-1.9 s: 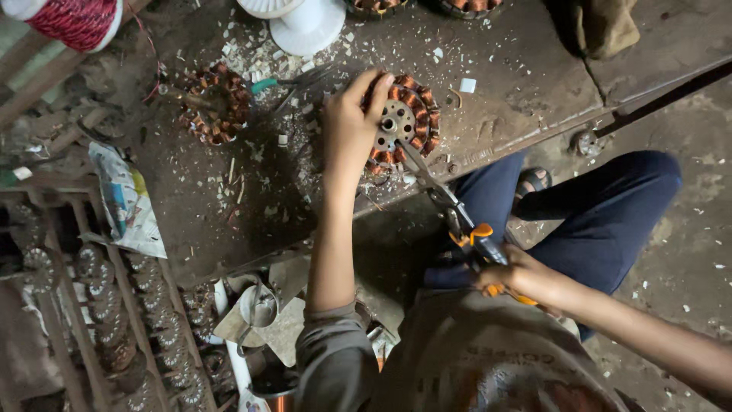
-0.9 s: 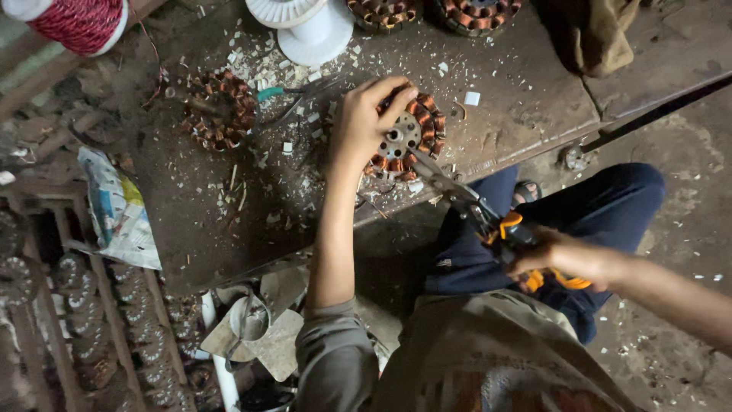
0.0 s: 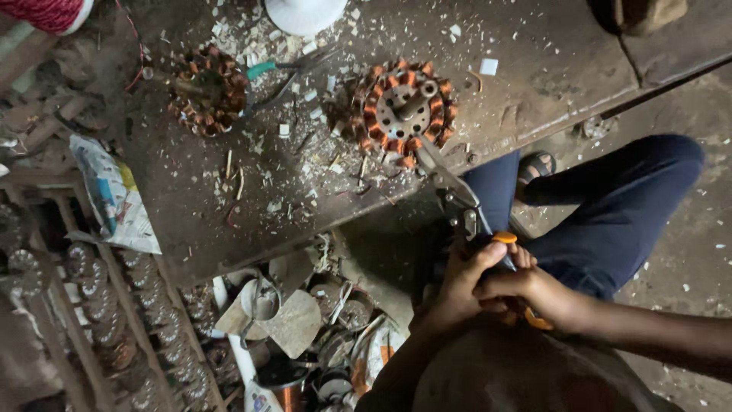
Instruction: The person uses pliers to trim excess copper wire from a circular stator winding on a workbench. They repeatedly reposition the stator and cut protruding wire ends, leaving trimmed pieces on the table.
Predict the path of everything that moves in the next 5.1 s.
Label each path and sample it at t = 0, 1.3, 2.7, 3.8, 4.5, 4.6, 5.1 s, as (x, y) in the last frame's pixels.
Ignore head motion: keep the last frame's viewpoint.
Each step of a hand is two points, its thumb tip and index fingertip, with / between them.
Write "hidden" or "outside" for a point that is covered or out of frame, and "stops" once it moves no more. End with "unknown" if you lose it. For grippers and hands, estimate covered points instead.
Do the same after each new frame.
orange and black cutting pliers: (475, 222) (452, 226) (486, 207) (494, 203) (491, 196) (487, 194) (475, 193)
left hand: (498, 243)/(510, 249) (478, 249)/(485, 252) (502, 226)/(526, 226) (492, 223)/(492, 210) (384, 111)/(350, 95) (400, 189)/(393, 191) (489, 207)/(514, 212)
right hand: (502, 308)/(485, 304) (466, 291)/(471, 304) (506, 268)/(498, 283) (512, 223)/(513, 265) (495, 229)/(502, 252) (501, 218)/(499, 251) (506, 208)/(494, 229)

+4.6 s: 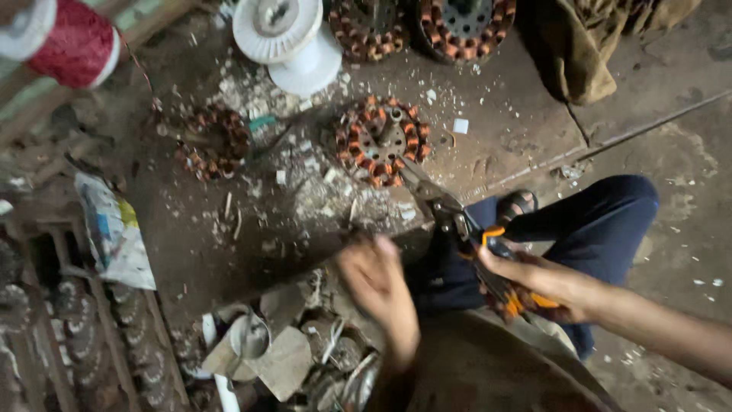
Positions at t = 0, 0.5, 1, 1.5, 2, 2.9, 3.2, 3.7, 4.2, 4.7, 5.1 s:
copper-wound circular stator: (382, 141) (382, 141) (382, 141) (382, 167) (378, 169) (372, 179) (378, 178) (382, 169) (374, 169) (378, 165) (376, 151)
orange and black cutting pliers: (469, 231) (459, 231) (457, 247) (477, 252) (484, 233) (477, 213) (481, 215) (482, 208) (474, 228) (468, 225) (463, 200)
left hand: (387, 228)/(382, 229) (472, 243)/(496, 247) (469, 254)/(483, 257) (440, 266)/(435, 248) (353, 128)/(358, 163) (344, 136)/(350, 150) (344, 146)/(350, 155) (355, 139)/(354, 151) (351, 136)/(358, 147) (357, 137)/(356, 144) (349, 119)/(356, 119)
right hand: (482, 253)/(484, 284) (486, 243)/(479, 264) (485, 249)/(475, 307) (484, 297)/(502, 292) (497, 274)/(515, 265) (514, 255)/(516, 214) (499, 236)/(515, 208) (503, 235)/(514, 206) (495, 266)/(495, 231) (484, 253)/(490, 229) (477, 227)/(487, 203)

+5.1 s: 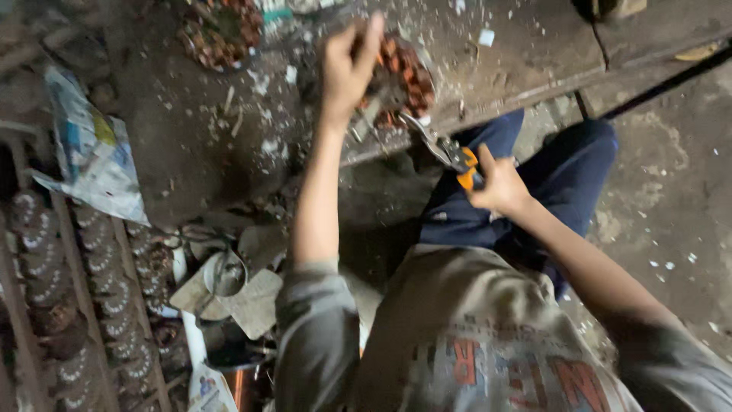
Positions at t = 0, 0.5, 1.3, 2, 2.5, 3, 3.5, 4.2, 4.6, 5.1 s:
copper-wound circular stator: (387, 85) (391, 98) (397, 92) (397, 102) (397, 95) (384, 91) (398, 109) (385, 82) (406, 49) (399, 90)
orange and black cutting pliers: (456, 158) (476, 189) (486, 154) (486, 175) (487, 162) (474, 170) (483, 175) (464, 149) (479, 114) (487, 182)
left hand: (377, 26)/(380, 34) (411, 45)/(394, 56) (413, 44)/(395, 53) (414, 48)/(392, 49) (417, 48)/(389, 60) (396, 26)/(384, 48) (425, 61)/(396, 73) (411, 29)/(389, 34) (431, 50)/(402, 55) (443, 53)/(414, 50)
right hand: (466, 186)/(478, 163) (488, 238)/(491, 204) (497, 176)/(508, 148) (505, 207)/(506, 183) (503, 188)/(510, 163) (488, 197)/(492, 166) (494, 200)/(508, 164) (474, 173)/(492, 150) (476, 159)/(493, 134) (495, 212)/(499, 185)

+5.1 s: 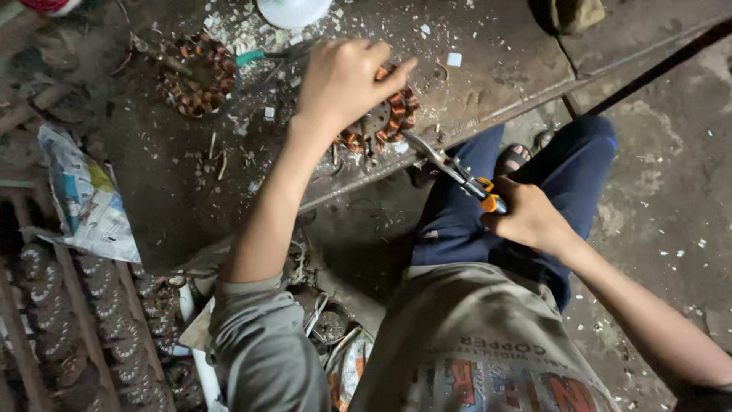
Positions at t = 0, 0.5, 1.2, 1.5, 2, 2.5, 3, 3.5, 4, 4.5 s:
copper-wound circular stator: (372, 108) (373, 114) (374, 121) (376, 116) (372, 132) (365, 119) (374, 128) (382, 127) (374, 136) (361, 167)
orange and black cutting pliers: (475, 187) (480, 177) (475, 177) (466, 163) (481, 190) (453, 178) (475, 203) (482, 211) (479, 185) (453, 234)
left hand: (410, 66)/(382, 65) (413, 77)/(387, 74) (416, 89)/(388, 89) (412, 84)/(377, 93) (406, 87)/(376, 100) (412, 81)/(386, 98) (427, 107)/(390, 103) (434, 97)/(397, 96) (431, 92)/(399, 111) (397, 88)/(374, 109)
right hand: (486, 217)/(488, 188) (495, 216)/(493, 201) (497, 200)/(493, 162) (482, 188)/(495, 161) (506, 220)/(498, 186) (458, 206)/(471, 177) (493, 238)/(490, 205) (489, 256)/(482, 238) (501, 214)/(498, 201) (483, 247)/(474, 204)

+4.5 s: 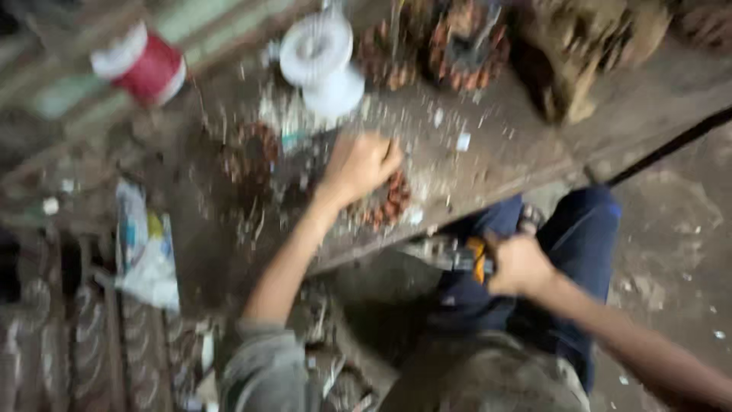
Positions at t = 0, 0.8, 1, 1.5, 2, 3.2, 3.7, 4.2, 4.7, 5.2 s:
copper-wound circular stator: (372, 190) (384, 167) (383, 167) (366, 168) (379, 153) (387, 150) (393, 163) (388, 157) (371, 185) (381, 164)
orange and black cutting pliers: (463, 255) (484, 207) (478, 209) (480, 238) (488, 213) (486, 224) (480, 210) (473, 204) (470, 229) (474, 223)
left hand: (404, 120)/(384, 139) (427, 123)/(400, 144) (424, 120)/(397, 141) (387, 109)/(370, 103) (376, 95)/(365, 129) (401, 96)/(386, 115) (393, 112)/(387, 126) (396, 102)/(388, 113) (389, 91)/(380, 105) (400, 110)/(384, 125)
right hand: (493, 268)/(484, 226) (508, 230)/(510, 201) (490, 232)/(499, 201) (497, 269)/(496, 235) (508, 250)/(497, 228) (494, 259)/(498, 255) (496, 236)/(503, 208) (493, 234)/(498, 204) (482, 238)/(492, 207) (489, 258)/(490, 237)

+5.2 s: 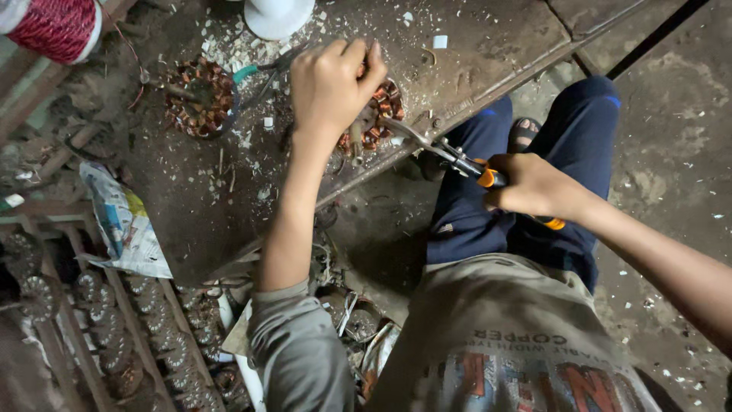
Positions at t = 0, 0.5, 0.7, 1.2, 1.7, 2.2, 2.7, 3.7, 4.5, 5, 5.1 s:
copper-wound circular stator: (360, 114) (362, 135) (364, 130) (360, 131) (366, 130) (374, 122) (365, 134) hidden (348, 122) (353, 109) (353, 109)
orange and black cutting pliers: (470, 167) (469, 162) (463, 155) (457, 146) (497, 158) (489, 160) (473, 159) (452, 140) (465, 149) (494, 173) (478, 179)
left hand: (370, 50)/(357, 71) (371, 87)/(359, 105) (370, 75)/(361, 93) (374, 58)/(364, 72) (388, 70)/(378, 80) (410, 73)/(391, 82) (402, 80)/(384, 94) (392, 79)/(374, 91) (371, 62)/(352, 95) (262, 183)/(278, 168) (438, 203)/(410, 178)
right hand: (489, 200)/(489, 180) (494, 182)/(497, 148) (477, 168)/(496, 142) (469, 156)/(481, 127) (517, 187)/(518, 155) (506, 194)/(501, 161) (502, 178)/(510, 150) (469, 165)/(483, 129) (481, 172)/(489, 145) (498, 202)/(502, 173) (492, 213)/(491, 184)

